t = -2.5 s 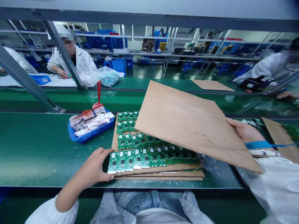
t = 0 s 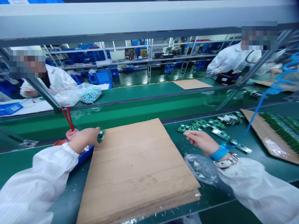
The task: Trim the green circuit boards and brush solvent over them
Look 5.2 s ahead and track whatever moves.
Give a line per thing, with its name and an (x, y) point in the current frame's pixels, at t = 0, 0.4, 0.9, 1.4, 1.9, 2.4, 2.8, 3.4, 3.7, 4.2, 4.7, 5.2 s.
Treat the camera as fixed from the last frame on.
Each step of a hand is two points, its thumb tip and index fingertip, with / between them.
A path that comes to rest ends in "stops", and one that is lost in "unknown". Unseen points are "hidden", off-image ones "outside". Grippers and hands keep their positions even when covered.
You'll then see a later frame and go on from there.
single green circuit board: (101, 136) hidden hidden hidden hidden hidden hidden hidden hidden hidden (127, 143) (127, 143)
stack of green circuit boards: (189, 128) (189, 128) (189, 128) (190, 123) (188, 124) (185, 126) (185, 126) (187, 130) (195, 123) (200, 151) (206, 195) (203, 213)
black and orange cutting pliers: hidden (248, 170) (248, 170) (248, 170) (248, 170) (248, 170) (248, 170) (248, 170) (248, 170) (240, 166) outside outside
right hand: (185, 133)/(183, 135) (229, 135)/(229, 135) (194, 129)/(195, 128) (188, 126)/(188, 126) (190, 127)/(189, 126) (188, 127)/(188, 126) (185, 128)/(185, 127) (219, 142)/(217, 141) (230, 167)/(228, 150) (231, 186)/(225, 158) (281, 208)/(238, 182) outside

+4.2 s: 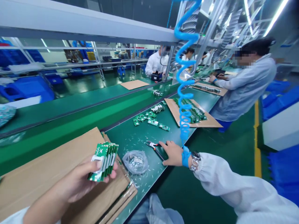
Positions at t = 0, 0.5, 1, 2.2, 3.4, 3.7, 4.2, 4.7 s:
stack of green circuit boards: (104, 162) (87, 222) outside (123, 195) (138, 192) (139, 194) (139, 193) (141, 192)
black and orange cutting pliers: (157, 149) (156, 169) outside (134, 177) (151, 163) (148, 163) (147, 161) (147, 164)
left hand: (102, 162)/(114, 161) outside/(110, 211) outside (133, 204)/(131, 187) (146, 207)/(144, 178) (144, 207)/(144, 175) (144, 203)/(144, 176) (144, 202)/(144, 180)
right hand: (163, 164)/(158, 143) (168, 175)/(155, 165) outside/(142, 222) (155, 182)/(147, 162) (169, 175)/(161, 156) (167, 174)/(158, 156) (164, 173)/(157, 156) (164, 174)/(158, 161)

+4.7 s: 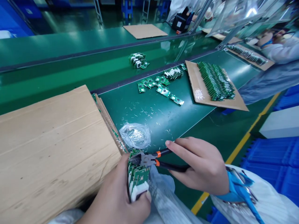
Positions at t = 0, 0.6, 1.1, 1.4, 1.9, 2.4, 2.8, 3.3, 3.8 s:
stack of green circuit boards: (138, 176) (137, 182) (138, 184) (138, 181) (140, 180) (139, 173) (135, 177) (135, 193) (136, 193)
black and orange cutting pliers: (158, 159) (164, 156) (161, 156) (160, 155) (159, 155) (156, 155) (168, 148) (169, 159) (163, 157)
left hand: (141, 187)/(143, 160) (138, 196)/(147, 159) (138, 196)/(145, 160) (141, 193)/(144, 164) (143, 193)/(147, 164) (148, 187)/(149, 173) (149, 194)/(143, 170) (144, 209)/(141, 162) (152, 211)/(143, 160)
right hand: (170, 158)/(166, 144) (173, 158)/(171, 138) (171, 155)/(170, 138) (170, 153)/(168, 139) (171, 154)/(167, 141) (169, 157)/(163, 143) (178, 157)/(173, 134) (179, 157)/(176, 139) (173, 156)/(172, 139)

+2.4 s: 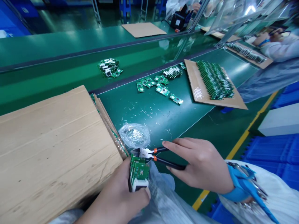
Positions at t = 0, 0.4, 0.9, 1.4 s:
stack of green circuit boards: (139, 174) (135, 178) (135, 194) (136, 194)
black and orange cutting pliers: (156, 155) (167, 148) (168, 159) (163, 158)
left hand: (148, 188)/(148, 173) (149, 195)/(143, 171) (144, 210)/(141, 162) (152, 212)/(143, 161)
right hand: (169, 158)/(163, 143) (178, 157)/(173, 134) (179, 157)/(176, 139) (172, 156)/(172, 139)

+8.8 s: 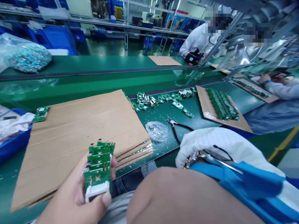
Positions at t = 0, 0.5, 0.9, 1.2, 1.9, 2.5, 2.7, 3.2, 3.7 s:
stack of green circuit boards: (99, 170) (102, 168) (105, 160) (87, 158) outside outside outside outside (6, 161)
single green circuit board: hidden hidden hidden (98, 163) (71, 127) (67, 114) (67, 114) (61, 112) (55, 109)
left hand: (113, 190)/(108, 161) (113, 175)/(108, 154) (117, 165)/(106, 152) (105, 165)/(91, 146) outside/(26, 175) outside/(15, 176) outside/(20, 174) outside/(22, 173) (26, 158)/(13, 152)

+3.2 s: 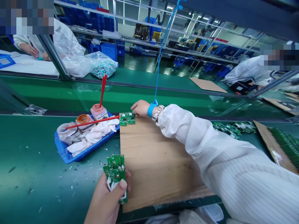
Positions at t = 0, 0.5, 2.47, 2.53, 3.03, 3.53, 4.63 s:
stack of green circuit boards: (116, 177) (119, 157) hidden hidden (273, 202) (251, 193) (247, 197)
black and orange cutting pliers: (252, 166) (252, 166) (252, 166) (253, 161) outside outside outside
left hand: (126, 173)/(124, 171) (127, 158)/(114, 148) unknown

